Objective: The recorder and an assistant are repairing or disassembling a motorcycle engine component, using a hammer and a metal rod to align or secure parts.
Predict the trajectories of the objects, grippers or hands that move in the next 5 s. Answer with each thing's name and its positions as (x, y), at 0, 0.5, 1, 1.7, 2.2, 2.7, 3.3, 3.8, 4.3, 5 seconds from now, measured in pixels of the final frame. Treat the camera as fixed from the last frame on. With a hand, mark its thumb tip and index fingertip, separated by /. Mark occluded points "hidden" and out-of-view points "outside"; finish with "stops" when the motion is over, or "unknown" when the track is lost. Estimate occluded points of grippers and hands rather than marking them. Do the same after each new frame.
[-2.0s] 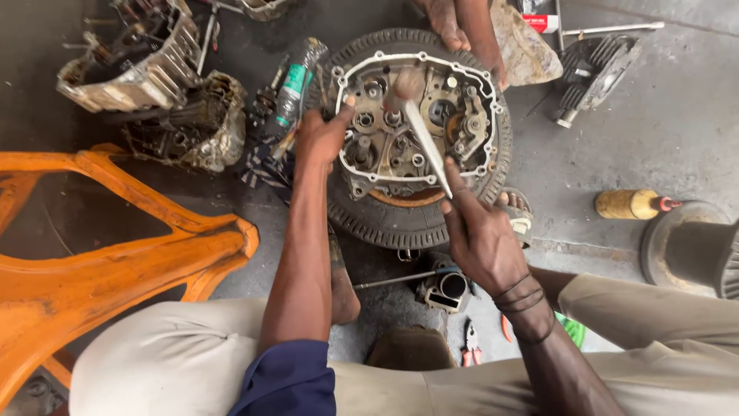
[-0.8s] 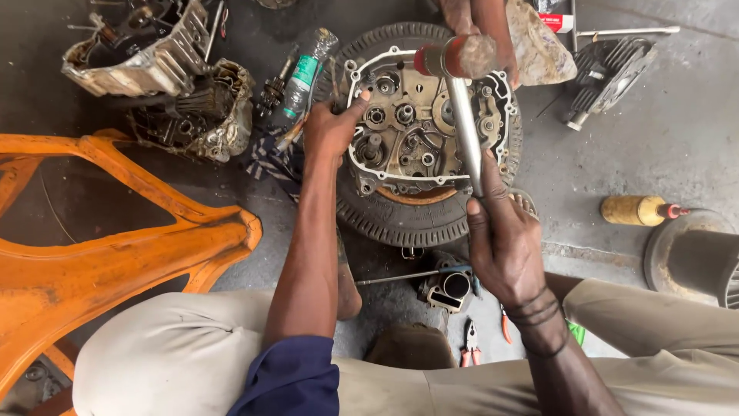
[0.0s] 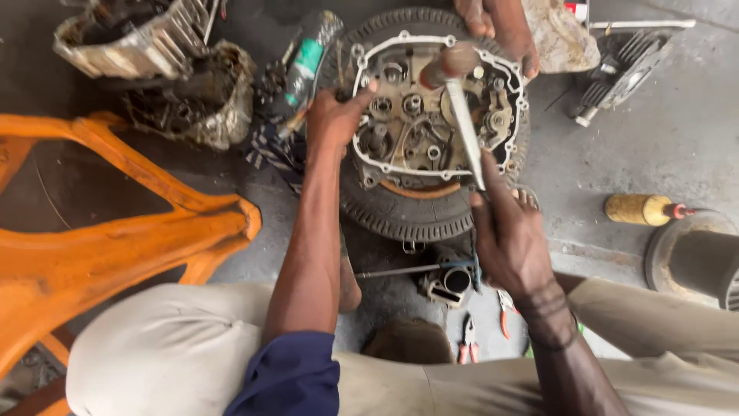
red-headed hammer with steel shaft: (471, 148) (487, 143) (502, 134) (457, 152) (454, 153) (455, 155) (480, 138) (494, 143) (489, 141) (536, 174)
engine crankcase half with silver rim: (435, 110) (435, 114) (439, 112) (440, 112) (438, 110) (436, 112) (438, 110) (436, 112) (436, 109) (452, 113)
left hand: (377, 90)/(360, 97) (376, 90)/(362, 97) (372, 85)/(349, 94) (374, 87)/(347, 101) (373, 85)/(342, 101) (370, 85)/(344, 99) (374, 85)/(347, 101) (371, 87)/(338, 95) (370, 84)/(335, 91) (381, 82)/(353, 82)
right hand: (476, 201)/(488, 153) (486, 194)/(502, 145) (496, 192)/(517, 144) (472, 193)/(486, 148) (470, 193)/(478, 148) (466, 199)/(474, 154) (479, 194)/(496, 145) (483, 195)/(500, 144) (479, 194)/(495, 147) (525, 202)/(544, 155)

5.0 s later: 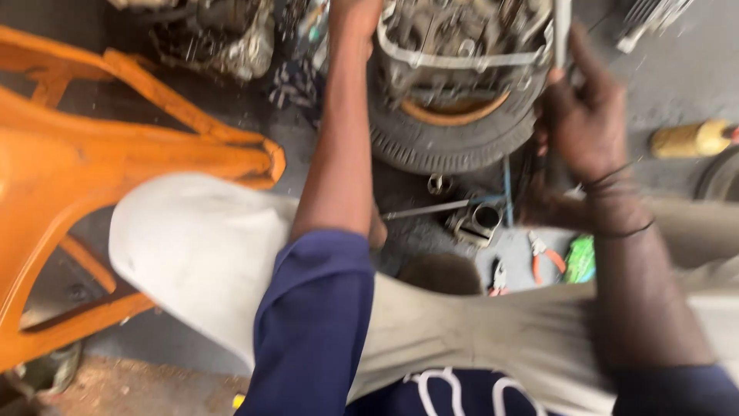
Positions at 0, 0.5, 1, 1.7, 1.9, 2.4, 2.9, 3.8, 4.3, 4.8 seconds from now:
red-headed hammer with steel shaft: (560, 40) (468, 78) (502, 52) (441, 86) (443, 89) (448, 116) (453, 76) (466, 57) (497, 15) (490, 15)
engine crankcase half with silver rim: (464, 29) (461, 27) (458, 26) (452, 34) (455, 30) (433, 45) (436, 30) (443, 22) (443, 30) (438, 18)
right hand: (549, 73)/(567, 19) (462, 111)/(468, 53) (472, 99)/(493, 35) (451, 126)/(453, 74) (450, 125)/(455, 70) (462, 156)/(460, 103) (478, 140)/(473, 73) (480, 123)/(481, 56) (517, 54)/outside (517, 70)/(507, 8)

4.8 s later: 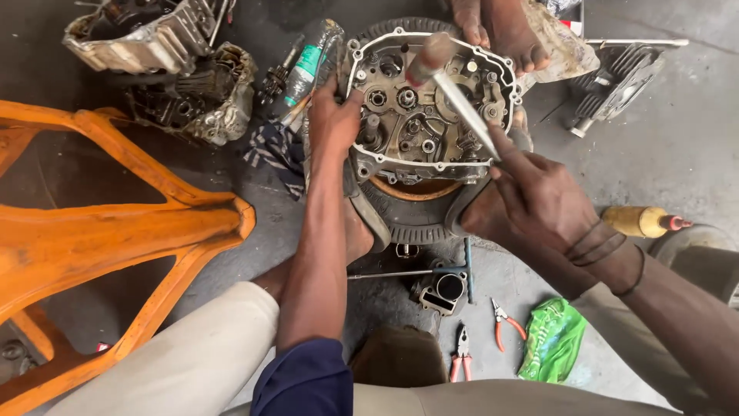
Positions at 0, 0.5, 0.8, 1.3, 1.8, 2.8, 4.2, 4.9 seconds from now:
red-headed hammer with steel shaft: (476, 125) (468, 130) (465, 129) (491, 106) (545, 160) hidden hidden hidden
left hand: (363, 91)/(345, 71) (357, 92)/(332, 75) (360, 93)/(337, 75) (359, 87)/(346, 86) (391, 123)/(327, 67) (384, 110)/(337, 66) stops
right hand: (496, 177)/(491, 122) (503, 173)/(491, 123) (493, 168)/(484, 119) (517, 147)/(508, 98) (544, 176)/(548, 170) (475, 107)/(498, 77) (475, 103)/(505, 75) (479, 106)/(512, 69)

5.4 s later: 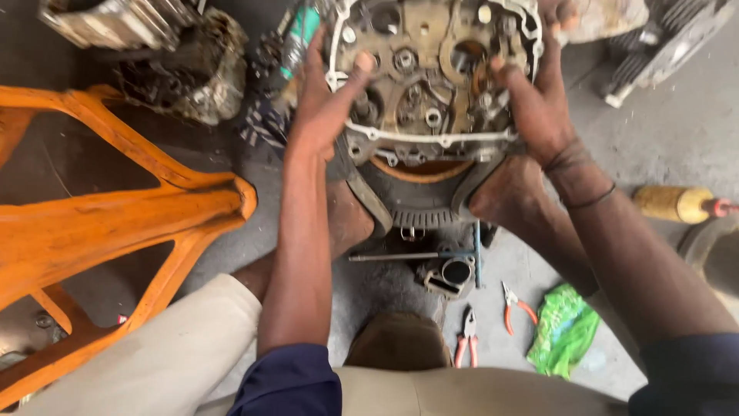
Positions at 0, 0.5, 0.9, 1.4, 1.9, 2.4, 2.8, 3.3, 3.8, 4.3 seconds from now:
red-headed hammer with steel shaft: hidden hidden hidden hidden hidden (566, 129) outside (492, 103) (494, 86) (508, 83)
engine crankcase half with silver rim: (434, 72) (425, 80) (425, 61) (425, 72) (420, 56) (432, 66) (424, 45) (433, 59) (437, 42) (439, 47)
left hand: (371, 68)/(317, 24) (349, 62)/(329, 67) (360, 48)/(334, 55) (351, 49)/(336, 55) (350, 34)/(346, 46) (346, 48)/(338, 60) (341, 44)/(323, 59) (349, 46)/(344, 54) (351, 27)/(326, 41) (352, 28)/(330, 35)
right hand: (502, 65)/(528, 21) (492, 54)/(502, 32) (494, 68)/(525, 22) (613, 55)/(599, 77) (529, 163)/(528, 160) (551, 154)/(560, 135) (703, 100)/(699, 55) (504, 156)/(503, 128) (488, 141)/(498, 133) (497, 136)/(505, 149)

